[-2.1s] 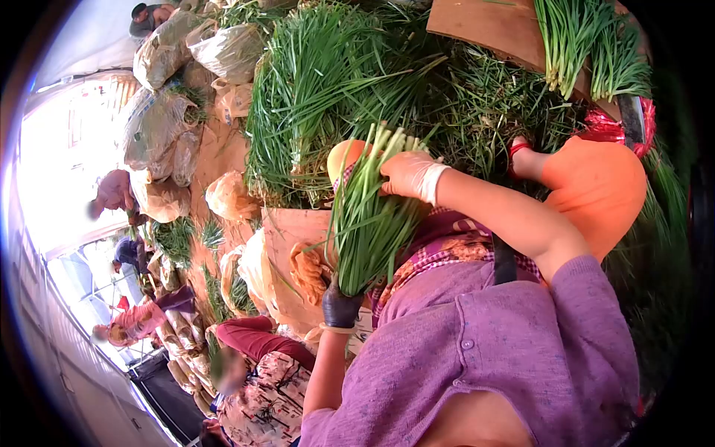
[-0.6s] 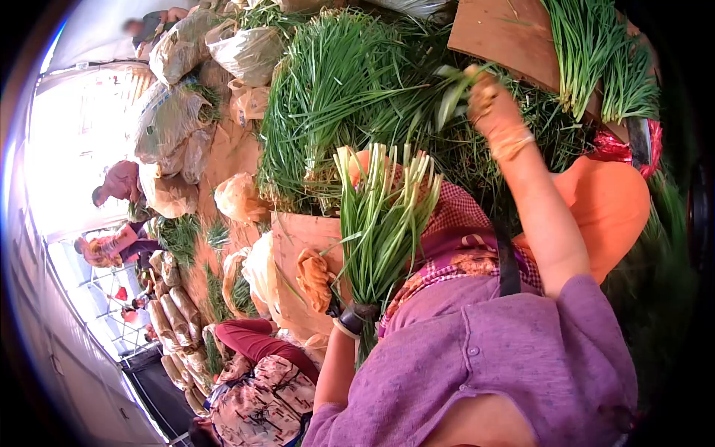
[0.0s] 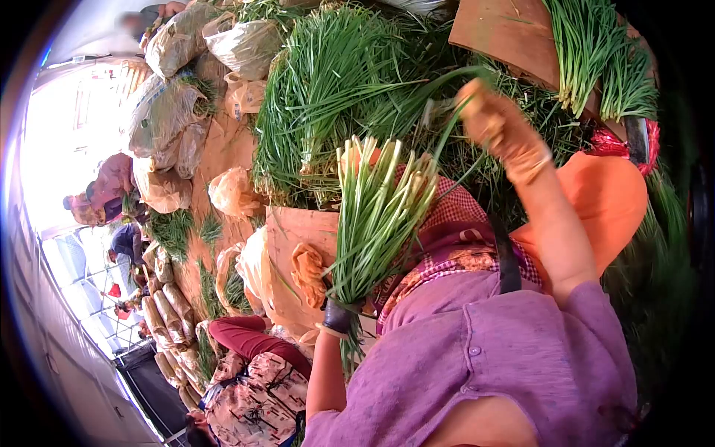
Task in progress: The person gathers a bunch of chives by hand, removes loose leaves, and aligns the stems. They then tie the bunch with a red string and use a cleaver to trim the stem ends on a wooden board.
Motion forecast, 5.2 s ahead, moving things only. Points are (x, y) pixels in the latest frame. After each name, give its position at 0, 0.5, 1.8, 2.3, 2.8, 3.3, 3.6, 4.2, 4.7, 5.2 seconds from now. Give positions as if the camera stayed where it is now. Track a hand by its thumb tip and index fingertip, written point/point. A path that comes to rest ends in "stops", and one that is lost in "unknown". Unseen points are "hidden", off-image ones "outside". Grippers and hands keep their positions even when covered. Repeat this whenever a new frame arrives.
thick bunch of green chives: (372, 226) (375, 216) (382, 227) (386, 222) (385, 224) (381, 222) (379, 224) (382, 215) (378, 217) (376, 214)
left hand: (365, 299)/(359, 281) (351, 295)/(347, 279) (355, 282)/(345, 265) (361, 279)/(351, 262) (364, 279)/(353, 261) (363, 276)/(354, 259) (361, 279)/(350, 262) (367, 293)/(362, 274) (374, 283)/(373, 269) (380, 268)/(377, 253)
right hand: (504, 66)/(486, 77) (436, 113)/(438, 118) (420, 163)/(425, 167) (431, 175)/(434, 154) (476, 94)/(468, 79) (448, 112)/(444, 99) (407, 159)/(399, 156) (452, 156)/(451, 156) (481, 163)/(473, 142) (488, 81)/(482, 100)

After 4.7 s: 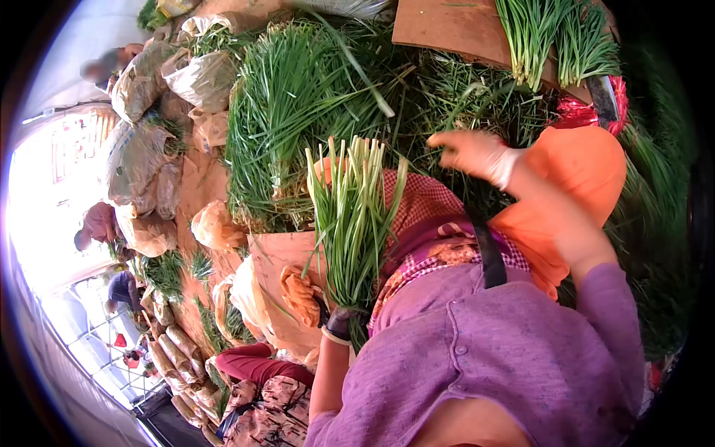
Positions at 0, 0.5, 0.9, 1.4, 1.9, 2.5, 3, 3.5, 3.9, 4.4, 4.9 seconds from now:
thick bunch of green chives: (353, 228) (351, 226) (352, 225) (353, 223) (356, 224) (360, 224) (358, 224) (380, 236) stops
left hand: (361, 293)/(358, 279) (363, 278)/(359, 264) (363, 277)/(359, 263) (367, 283)/(363, 268) (369, 289)/(365, 275) (371, 293)/(366, 279) (371, 292)/(369, 279) (348, 299)/(336, 282) (354, 301)/(335, 282) (344, 302)/(333, 287) (341, 298)/(329, 283)
right hand: (444, 157)/(433, 137) (430, 75)/(427, 96) (373, 155)/(377, 141) (408, 104)/(412, 118) (405, 149)/(405, 157) (393, 164)/(397, 172) (426, 150)/(432, 158) (425, 126)/(402, 141) (431, 102)/(421, 97) (367, 162)/(378, 160) (377, 201)/(386, 191)

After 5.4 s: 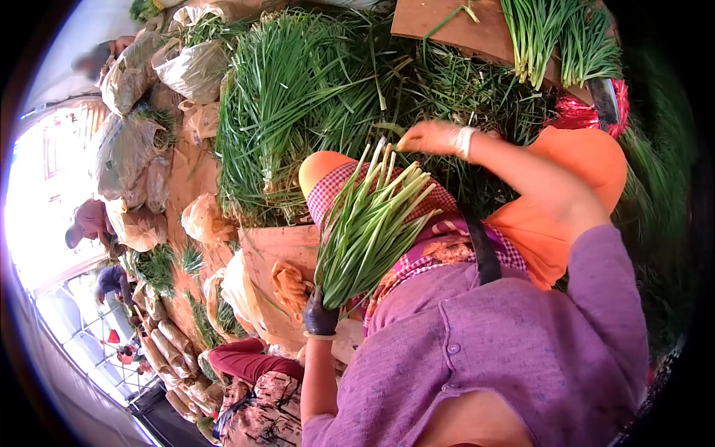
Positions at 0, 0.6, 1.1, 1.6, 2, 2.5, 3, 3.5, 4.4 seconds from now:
thick bunch of green chives: (364, 232) (362, 231) (366, 232) (363, 236) (362, 233) (362, 233) (347, 218) (354, 217) (359, 113)
left hand: (339, 298)/(320, 282) (341, 292)/(327, 278) (348, 298)/(337, 281) (358, 302)/(344, 287) (359, 305)/(339, 287) (349, 226)/(316, 188) (323, 207)/(316, 190) (344, 201)/(316, 176) (343, 238)/(329, 221)
right hand: (399, 150)/(399, 155) (395, 161)/(389, 163) (454, 134)/(460, 138) (398, 178)/(401, 190) (465, 153)/(477, 155) (401, 174)/(406, 194) (422, 134)/(413, 147) (385, 151)/(374, 157) outside

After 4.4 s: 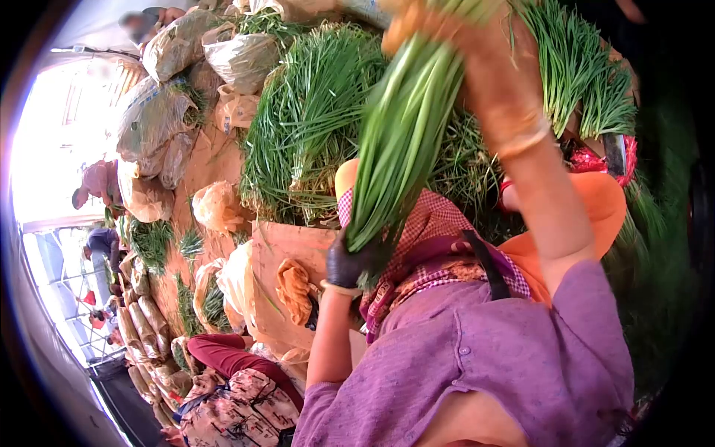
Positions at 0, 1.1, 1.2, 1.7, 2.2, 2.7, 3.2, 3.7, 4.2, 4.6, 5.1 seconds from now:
thick bunch of green chives: (404, 134) outside (617, 12) (582, 79) stops
thin bunch of green chives: hidden hidden hidden hidden hidden hidden hidden (378, 121) (392, 109) (413, 122) (347, 117)
loose chive leaf: (492, 70) (492, 70) (492, 70) (492, 70) (492, 70) (481, 85) hidden hidden hidden hidden hidden
left hand: (363, 246)/(352, 229) (336, 179)/(335, 169) (326, 196)/(325, 186) (335, 230)/(336, 220) (323, 249)/(321, 240) (328, 242)/(325, 232) (311, 202)/(307, 193) (363, 122)/(366, 106) (385, 95)/(388, 90) (421, 119)/(401, 97) (351, 119)/(350, 112)

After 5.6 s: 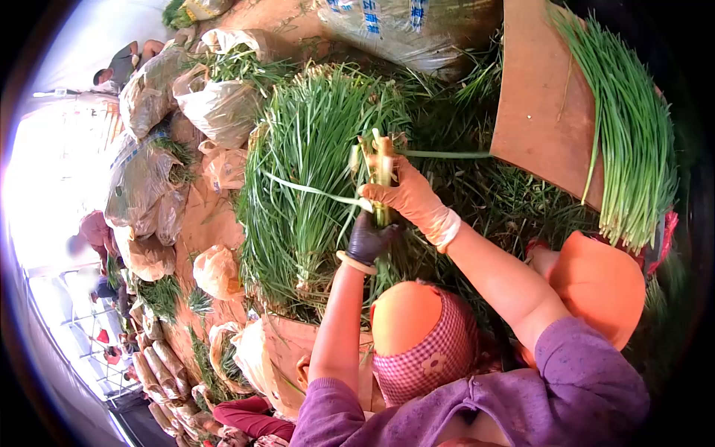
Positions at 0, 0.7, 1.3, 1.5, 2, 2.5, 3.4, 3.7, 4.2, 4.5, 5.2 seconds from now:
thin bunch of green chives: (380, 207) (398, 258) (610, 326) hidden (416, 386) (415, 370) (442, 359) (411, 364) (422, 363) (448, 378) (455, 394)
left hand: (402, 220)/(387, 192) (363, 230)/(382, 222) (373, 292)/(336, 257) (511, 366)/(477, 431) (414, 420)/(430, 390) (416, 402)/(423, 377) (437, 390)/(434, 370) (411, 395)/(411, 376) (414, 394)/(411, 374) (426, 393)/(423, 375) (428, 391)/(436, 371)
right hand: (365, 179)/(369, 150) (403, 254)/(400, 246) unknown

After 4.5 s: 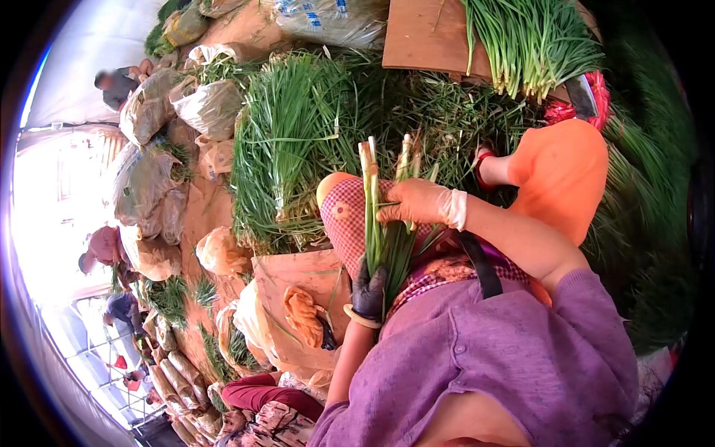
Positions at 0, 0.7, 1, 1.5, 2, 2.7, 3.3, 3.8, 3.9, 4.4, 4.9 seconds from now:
thin bunch of green chives: (389, 232) (392, 239) (382, 244) (355, 254) (367, 249) (373, 257) (384, 243) (392, 238) (394, 244) (360, 265) (353, 263)
left hand: (380, 266)/(374, 247) (381, 262)/(389, 246) (371, 265)/(386, 253) (368, 277)/(363, 260) (381, 289)/(372, 263) (383, 296)/(372, 270) (390, 283)/(378, 261) (388, 282)/(377, 256) (389, 287)/(380, 261) (368, 300)/(369, 274) (361, 302)/(365, 277)
right hand: (380, 208)/(385, 206) (387, 159)/(378, 176) (441, 119)/(441, 124) (469, 107)/(463, 112) (405, 181)/(399, 183) (434, 141)/(436, 127) (377, 175)/(375, 181) (446, 62)/(423, 70) (483, 16)/(463, 19) (414, 196)/(413, 166) (427, 146)/(422, 154)

